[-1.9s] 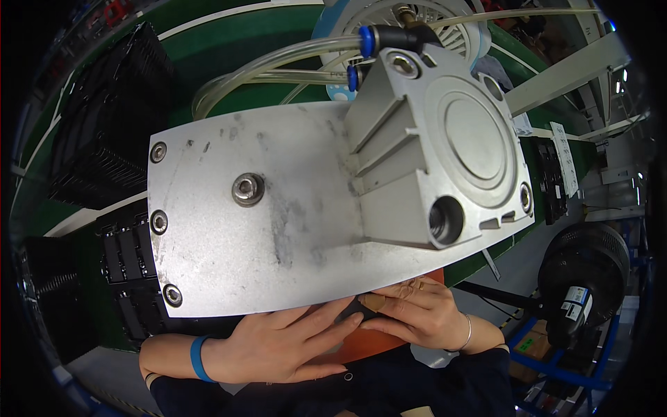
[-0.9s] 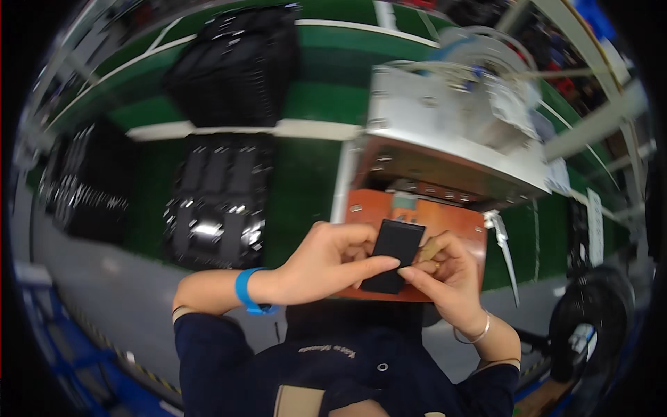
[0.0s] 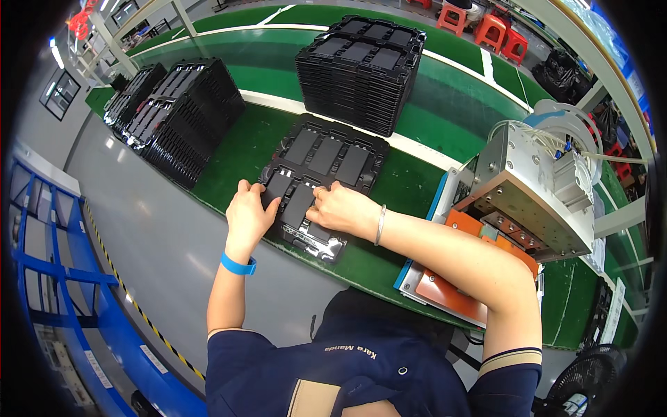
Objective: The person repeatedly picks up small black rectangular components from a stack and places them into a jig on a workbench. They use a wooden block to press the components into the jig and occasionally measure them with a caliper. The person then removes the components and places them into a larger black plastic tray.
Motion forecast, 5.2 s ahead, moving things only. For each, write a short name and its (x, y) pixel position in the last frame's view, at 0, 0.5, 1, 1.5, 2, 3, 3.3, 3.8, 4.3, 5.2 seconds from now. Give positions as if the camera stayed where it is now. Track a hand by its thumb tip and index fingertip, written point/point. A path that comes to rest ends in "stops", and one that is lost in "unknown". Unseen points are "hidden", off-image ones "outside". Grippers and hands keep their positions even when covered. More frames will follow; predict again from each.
black rectangular battery cell: (322, 215) (386, 223) (480, 283) (477, 287) (475, 288) (472, 290) (469, 289) (474, 269) stops
left hand: (277, 201)/(260, 192) (285, 186)/(274, 192) (355, 171)/(341, 171) (435, 339)/(469, 307) (437, 335)/(465, 308) (437, 331)/(465, 308) (435, 330)/(465, 307) (440, 320)/(469, 287) (443, 322)/(468, 290) (445, 313)/(469, 290)
right hand: (323, 214)/(324, 208) (395, 249)/(387, 233) (493, 292)/(494, 278) (489, 275)/(494, 257) (490, 273)/(495, 258) (488, 278)/(489, 262) (491, 277)/(497, 257) (474, 302)/(487, 283) (474, 302)/(486, 283) (504, 286)/(515, 266)

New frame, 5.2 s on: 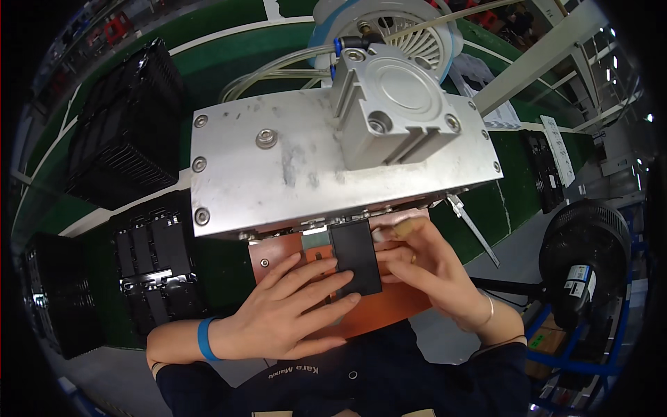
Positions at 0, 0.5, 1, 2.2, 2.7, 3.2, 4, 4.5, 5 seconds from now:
black rectangular battery cell: (355, 257) (323, 273) (143, 290) (163, 242) stops
black rectangular battery cell: (164, 242) (164, 242) (164, 240) (360, 285) stops
left hand: (338, 338)/(347, 302) (288, 310)/(289, 284) (140, 307)/(129, 295) (318, 355)/(314, 306) (352, 355)/(361, 306) (350, 352)/(360, 305) stops
right hand: (388, 274)/(390, 239) (327, 315)/(330, 296) (187, 240)/(180, 239) (377, 265)/(365, 258) (365, 260)/(353, 239) (368, 254)/(360, 240) (376, 256)/(369, 244) (375, 254)/(354, 241) (375, 256)/(355, 245)

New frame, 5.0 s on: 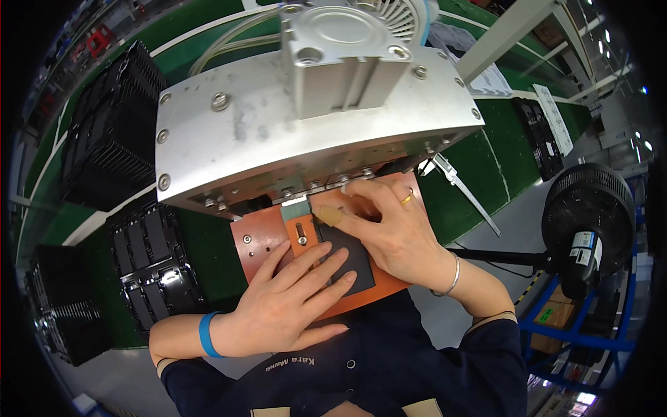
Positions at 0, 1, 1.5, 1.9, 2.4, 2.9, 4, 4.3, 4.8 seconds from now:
black rectangular battery cell: (138, 305) (138, 305) (138, 305) (138, 305) hidden hidden (118, 314) (47, 292) (75, 144)
black rectangular battery cell: (156, 234) (156, 234) (156, 234) (156, 234) (156, 234) (156, 234) (149, 233) (68, 178) (116, 69)
black rectangular battery cell: (346, 256) (343, 232) (345, 258) (344, 233) (354, 244) (170, 299) (166, 309) (84, 282) (113, 112)
black plastic tray: (155, 266) (155, 266) (155, 266) (155, 266) (155, 266) (155, 266) (138, 275) (67, 246) (100, 104)
left hand: (341, 329)/(349, 279) (340, 322)/(342, 266) (340, 326)/(339, 275) (334, 316)/(341, 272) (337, 270)/(331, 265) (170, 291)/(163, 278) (109, 314)/(100, 295) (39, 289)/(36, 262) (67, 147)/(66, 141)
right hand: (364, 227)/(341, 216) (359, 273)/(355, 247) (361, 278)/(357, 253) (376, 259)/(370, 209) (363, 268)/(365, 208) (380, 243)/(374, 212) (359, 265)/(358, 260) (360, 265)/(359, 262) (352, 265)/(353, 259)

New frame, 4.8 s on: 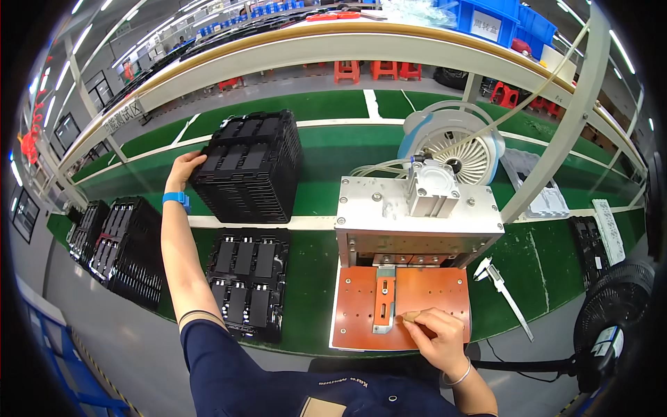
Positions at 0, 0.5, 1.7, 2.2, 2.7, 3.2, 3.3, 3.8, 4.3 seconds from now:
black rectangular battery cell: (265, 260) (265, 260) (269, 255) (262, 258) (410, 315) (407, 318) (406, 317) (404, 318) (407, 298)
black rectangular battery cell: (224, 256) (224, 256) (226, 258) (233, 255) (251, 265) (274, 278) stops
left hand: (204, 155)/(202, 150) (203, 211)/(198, 220) (239, 253)/(219, 253) (235, 252)/(228, 254) (306, 291)/(296, 278) (382, 378)/(404, 340) (381, 377)/(403, 341) (379, 374)/(401, 340) (379, 363)/(397, 323)
right hand: (407, 325)/(409, 321) (411, 325)/(412, 315) (266, 256)/(265, 253) (289, 268)/(290, 262) (425, 323)/(416, 304) (416, 307)/(410, 290) (415, 306)/(410, 284) (419, 323)/(421, 304) (408, 333)/(411, 312)

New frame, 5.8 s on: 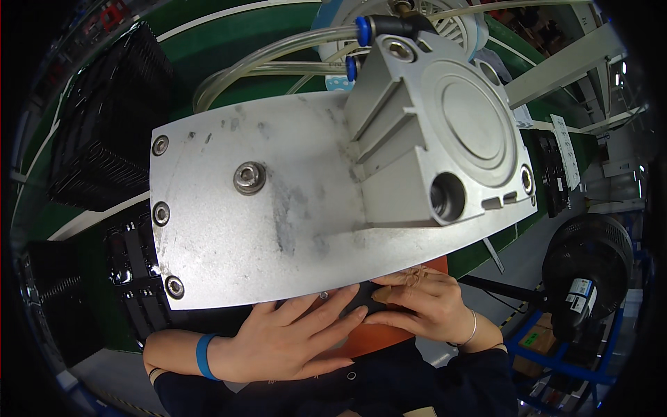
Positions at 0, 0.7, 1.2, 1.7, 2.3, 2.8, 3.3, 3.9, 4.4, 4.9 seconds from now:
black rectangular battery cell: (362, 298) (362, 277) (357, 341) (269, 328) (285, 327) (286, 324) (284, 326) (290, 329) (293, 332) (289, 325)
silver digital caliper: (491, 250) (491, 250) (491, 250) (466, 209) (491, 230) (414, 292) (412, 289) (409, 277) (412, 289) (408, 297)
left hand: (347, 364)/(353, 318) (342, 359)/(353, 324) (305, 327)/(317, 344) (289, 323)/(295, 312) (299, 320)/(300, 300) (304, 319)/(304, 298) (304, 320)/(304, 300) (315, 319)/(320, 309) (317, 322)/(323, 309) (312, 316)/(305, 305)
right hand: (372, 324)/(378, 300) (384, 286)/(391, 244) (381, 346)/(393, 347) (471, 220)/(475, 205) (489, 248)/(503, 222) (413, 299)/(434, 278) (410, 294)/(432, 274) (409, 289)/(432, 264) (413, 297)/(437, 275) (409, 303)/(431, 282)

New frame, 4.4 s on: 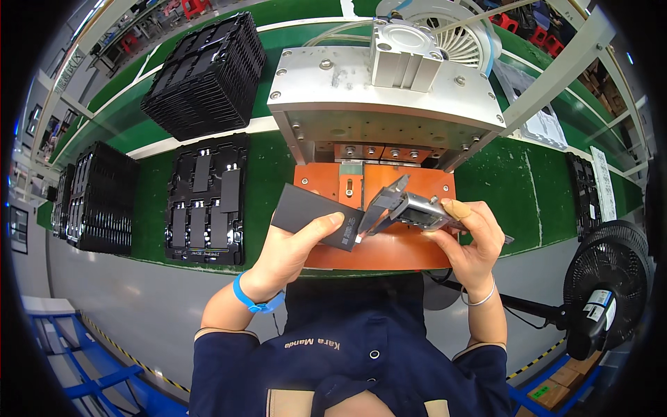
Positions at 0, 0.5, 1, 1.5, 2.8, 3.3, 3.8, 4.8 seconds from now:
black rectangular battery cell: (317, 217) (315, 217) (314, 216) (168, 170) (183, 176) stops
black rectangular battery cell: (230, 191) (230, 191) (230, 191) (230, 191) (224, 190) (365, 245) (380, 224) (380, 219)
silver digital caliper: (420, 212) (416, 218) (414, 215) (517, 195) (491, 191) (497, 201) stops
left hand: (338, 215)/(346, 211) (335, 216)/(332, 210) (338, 214)/(338, 209) (180, 166)/(176, 156) (233, 181)/(222, 184) (361, 234)/(340, 247) (361, 303)/(384, 248) unknown
right hand: (423, 231)/(441, 201) (419, 237)/(436, 205) (420, 234)/(437, 203) (510, 211)/(523, 193) (502, 191)/(510, 183) (384, 235)/(374, 231) (397, 208)/(400, 198) (396, 207)/(393, 185)

